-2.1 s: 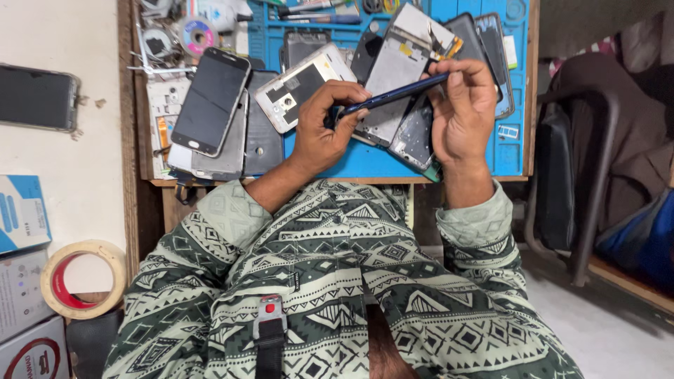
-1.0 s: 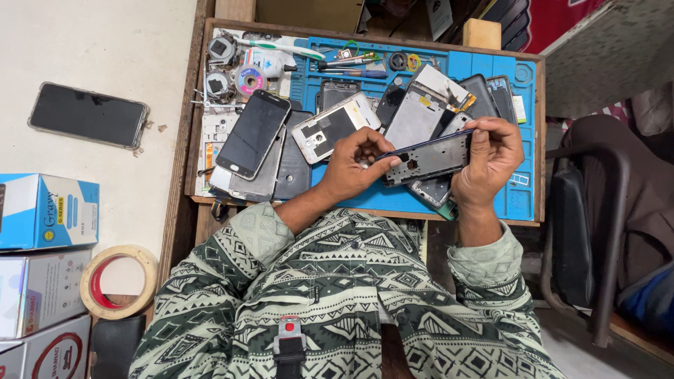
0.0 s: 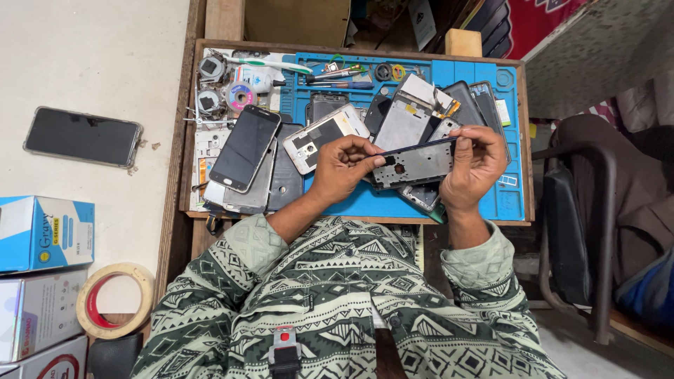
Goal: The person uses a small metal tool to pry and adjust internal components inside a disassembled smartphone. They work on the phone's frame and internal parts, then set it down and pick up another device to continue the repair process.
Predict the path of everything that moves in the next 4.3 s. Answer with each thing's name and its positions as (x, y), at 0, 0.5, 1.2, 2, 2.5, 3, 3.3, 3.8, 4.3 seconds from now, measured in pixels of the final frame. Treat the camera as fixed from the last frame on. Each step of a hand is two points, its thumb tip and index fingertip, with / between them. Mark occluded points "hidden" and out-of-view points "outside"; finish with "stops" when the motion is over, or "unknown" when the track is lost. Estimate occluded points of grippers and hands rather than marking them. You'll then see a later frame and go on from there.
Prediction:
dark phone frame with silver inner plate: (415, 164) (415, 163) (415, 163) (407, 185) (396, 174) (391, 175) stops
left hand: (379, 160)/(374, 153) (379, 160)/(373, 153) (380, 160)/(374, 154) (395, 161)/(416, 177) (389, 149)/(420, 158) (383, 147)/(415, 171) (381, 148)/(413, 171) (382, 149)/(412, 169) (382, 148)/(412, 176)
right hand: (461, 135)/(465, 133) (460, 135)/(465, 132) (463, 132)/(467, 128) (446, 138)/(448, 135) (438, 134)/(439, 130) (418, 142)/(421, 134) (415, 144)/(419, 137) (410, 148)/(416, 145) (402, 159)/(407, 157)

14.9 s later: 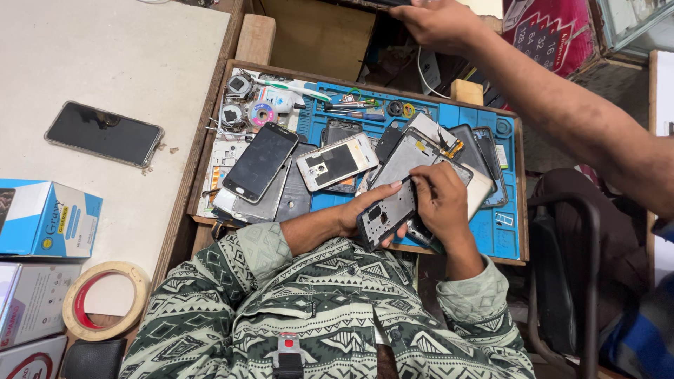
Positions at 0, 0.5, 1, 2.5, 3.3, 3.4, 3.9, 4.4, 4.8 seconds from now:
left hand: (394, 183)/(407, 219) (386, 174)/(423, 201) (386, 174)/(415, 211) (395, 183)/(415, 220) (390, 178)/(429, 204) (388, 175)/(429, 202) (384, 175)/(423, 203) (394, 186)/(414, 222) (392, 182)/(420, 188)
right hand: (416, 178)/(415, 172) (433, 174)/(434, 166) (416, 183)/(417, 175) (433, 185)/(433, 186) (447, 171)/(448, 178) (446, 168)/(447, 171) (430, 174)/(433, 165) (422, 173)/(426, 168) (443, 168)/(432, 154)

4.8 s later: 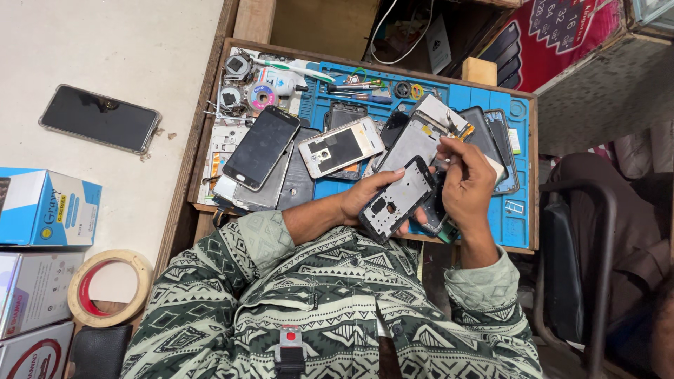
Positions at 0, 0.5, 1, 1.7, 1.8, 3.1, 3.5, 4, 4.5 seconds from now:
left hand: (400, 168)/(430, 175) (400, 167)/(427, 193) stops
right hand: (455, 155)/(444, 139) (448, 157)/(448, 138) (438, 158)/(439, 151) (428, 166)/(430, 159) stops

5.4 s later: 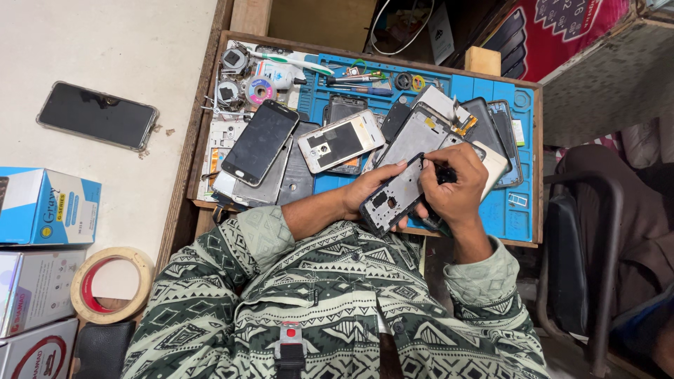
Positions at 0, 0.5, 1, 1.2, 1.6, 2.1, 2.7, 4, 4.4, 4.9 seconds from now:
left hand: (401, 160)/(428, 186) (402, 162)/(425, 190) (400, 160)/(427, 187) (400, 161)/(427, 188) (400, 162)/(425, 190) stops
right hand: (427, 162)/(430, 156) (426, 161)/(430, 156) (426, 162)/(430, 157) (425, 162)/(430, 158) (423, 164)/(428, 159) (425, 162)/(430, 158) (419, 165)/(425, 161) (418, 169)/(424, 167) (416, 169)/(420, 165) (416, 163)/(421, 161)

